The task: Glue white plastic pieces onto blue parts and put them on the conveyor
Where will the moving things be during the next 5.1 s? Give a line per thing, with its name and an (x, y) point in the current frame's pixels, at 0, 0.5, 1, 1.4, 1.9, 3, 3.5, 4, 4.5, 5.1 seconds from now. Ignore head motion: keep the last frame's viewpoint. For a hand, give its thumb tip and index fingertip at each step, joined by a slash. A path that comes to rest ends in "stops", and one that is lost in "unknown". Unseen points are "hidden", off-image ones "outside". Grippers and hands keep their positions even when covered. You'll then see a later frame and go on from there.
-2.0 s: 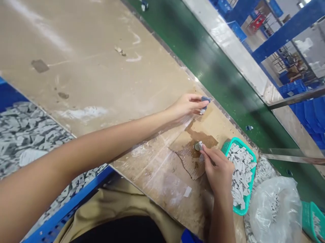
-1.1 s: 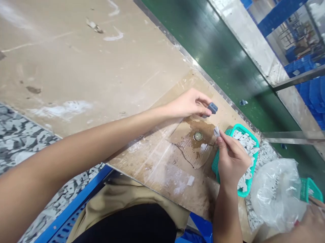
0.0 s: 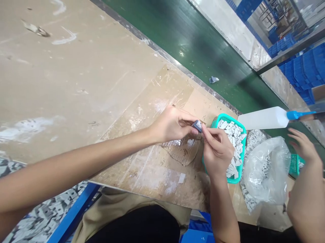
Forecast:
blue plastic part: (197, 126) (211, 128) (203, 116) (194, 101) hidden hidden hidden hidden hidden hidden
small white plastic piece: (200, 124) (213, 126) (211, 110) (202, 96) hidden hidden hidden hidden hidden hidden
blue plastic part: (214, 80) (214, 80) (214, 80) (214, 80) (214, 80) (203, 107) (176, 96) (174, 101) (177, 106) (188, 131)
small white plastic piece: hidden hidden hidden hidden hidden (204, 131) (185, 132) (184, 133) (196, 128) (198, 130)
left hand: (198, 131)/(202, 129) (196, 131)/(200, 130) (189, 112)/(195, 106) (188, 104)/(192, 96) unknown
right hand: (207, 135)/(200, 124) (206, 135)/(194, 125) (231, 129)/(230, 118) (255, 133)/(251, 124) (227, 141)/(222, 139) (208, 133)/(202, 126) (188, 138)/(182, 135) (186, 140)/(181, 136) (196, 135)/(193, 127) (202, 136)/(198, 130)

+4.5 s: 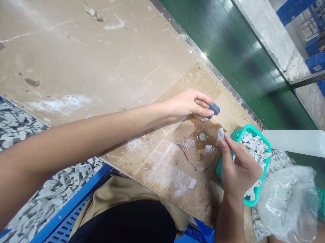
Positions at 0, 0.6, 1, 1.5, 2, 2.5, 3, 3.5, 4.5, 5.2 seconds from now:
blue plastic part: (214, 109) (218, 137) (219, 137) (213, 133) (207, 122) (195, 111) (186, 66) (184, 27) stops
small white plastic piece: (221, 134) (226, 138) (225, 135) (239, 135) hidden hidden (307, 72) hidden hidden hidden
left hand: (214, 117)/(217, 110) (216, 148)/(221, 136) (220, 147)/(222, 138) (221, 142)/(220, 134) (216, 125)/(223, 116) (205, 118)/(214, 108) (190, 68)/(197, 63) (201, 39)/(208, 39) (205, 52)/(214, 42) (205, 53)/(214, 44)
right hand: (222, 142)/(222, 134) (231, 146)/(232, 140) (232, 146)/(230, 137) (231, 148)/(222, 133) (260, 148)/(266, 133) (304, 163)/(308, 149) (241, 159)/(237, 149) (238, 162)/(233, 151) (241, 158)/(239, 147) (248, 152)/(244, 144)

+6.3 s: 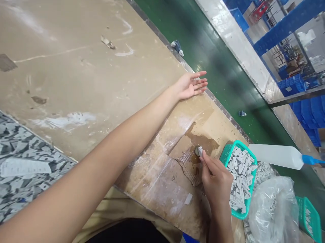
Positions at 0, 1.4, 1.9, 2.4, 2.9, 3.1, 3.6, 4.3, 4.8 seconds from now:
blue plastic part: (242, 113) (221, 97) (200, 95) (192, 111) (197, 138) (197, 142) (196, 143) (192, 124) (183, 113)
small white plastic piece: (200, 151) (188, 141) (188, 138) (199, 138) (202, 142) (200, 142) (197, 140) (193, 118) (184, 107)
left hand: (201, 75)/(205, 74) (234, 102)/(235, 97) (218, 102)/(221, 93) (215, 125)/(214, 117) (214, 155)/(219, 152) (214, 158)/(220, 156) (216, 160)/(221, 154) (215, 135)/(217, 128) (202, 123)/(210, 118)
right hand: (205, 160)/(200, 151) (210, 157)/(202, 151) (211, 158)/(203, 151) (224, 160)/(223, 152) (232, 167)/(237, 162) (230, 166)/(234, 161) (229, 170)/(228, 157) (249, 172)/(258, 155) (251, 168)/(248, 153)

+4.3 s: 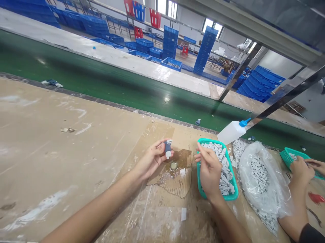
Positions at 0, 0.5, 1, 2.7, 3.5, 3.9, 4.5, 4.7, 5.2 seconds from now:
blue plastic part: (168, 147) (156, 143) (154, 113) (134, 98) stops
small white plastic piece: (169, 142) (158, 138) (155, 109) (130, 98) stops
blue plastic part: (198, 122) (198, 122) (198, 122) (171, 140) (160, 148) (159, 148) (164, 156) (166, 164) (167, 165)
small white plastic piece: hidden hidden hidden (209, 151) (159, 168) (160, 168) (171, 158) (167, 162) (163, 162)
left hand: (168, 146)/(170, 141) (159, 144)/(162, 137) (164, 118)/(162, 112) (160, 141)/(164, 133) (166, 151)/(166, 143) (168, 151)/(167, 148) (172, 161)/(172, 154) (174, 168)/(175, 161) (176, 169)/(176, 161)
right hand: (202, 156)/(195, 143) (213, 152)/(205, 143) (210, 164)/(202, 159) (196, 157)/(192, 151) (176, 170)/(172, 165) (177, 171)/(171, 165) (187, 162)/(182, 155) (186, 165)/(179, 159) (186, 166)/(175, 160)

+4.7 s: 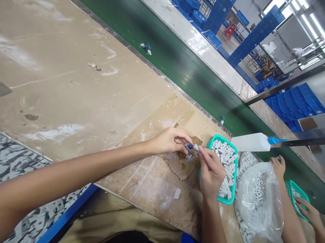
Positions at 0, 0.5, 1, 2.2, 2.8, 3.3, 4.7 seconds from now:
blue plastic part: (189, 147) (190, 149) (189, 148) (184, 97) (145, 44) stops
small white plastic piece: (196, 147) (192, 146) (191, 146) (187, 93) (169, 70) (149, 44) (149, 44)
blue plastic part: (222, 119) (222, 119) (222, 119) (222, 119) (216, 99) (229, 127) (181, 130)
small white plastic piece: hidden hidden hidden hidden (231, 151) (227, 152) (191, 146)
left hand: (189, 153)/(192, 147) (190, 155)/(192, 148) (190, 152)/(192, 147) (185, 93)/(185, 90) (202, 99)/(199, 93) (201, 119)/(201, 117) (186, 137)/(188, 133)
right hand: (201, 156)/(198, 148) (200, 156)/(194, 147) (200, 157)/(193, 147) (218, 160)/(212, 154) (223, 153)/(220, 146) (222, 154)/(217, 148) (196, 153)/(195, 146)

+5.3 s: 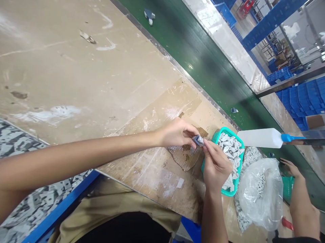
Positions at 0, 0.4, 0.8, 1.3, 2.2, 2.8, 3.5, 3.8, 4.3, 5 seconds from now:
blue plastic part: (197, 140) (193, 137) (185, 123) (177, 91) (170, 49) (170, 49) (170, 49) (170, 49) hidden hidden
small white plastic piece: (201, 140) (194, 136) (186, 117) (178, 88) (174, 49) (174, 49) (174, 49) (174, 49) hidden hidden
blue plastic part: (234, 110) (234, 110) (234, 110) (234, 110) (232, 92) (218, 112) (184, 96) (178, 97) (176, 100) (189, 112)
small white plastic piece: hidden hidden hidden hidden (229, 156) (242, 149) (193, 138) (190, 139) (187, 139) (199, 137)
left hand: (196, 146)/(200, 143) (193, 142)/(197, 144) (192, 128)/(197, 119) (194, 97)/(195, 93) (220, 95)/(221, 91) (202, 112)/(201, 100) (189, 101)/(190, 93) (186, 96)/(187, 94) (188, 97)/(189, 99) (194, 118)/(195, 114)
right hand: (206, 148)/(204, 140) (206, 150)/(196, 137) (241, 155)/(246, 145) (239, 156)/(234, 148) (229, 157)/(227, 155) (251, 155)/(242, 144) (197, 142)/(196, 134) (193, 143)/(192, 139) (190, 144)/(188, 140) (200, 143)/(200, 137)

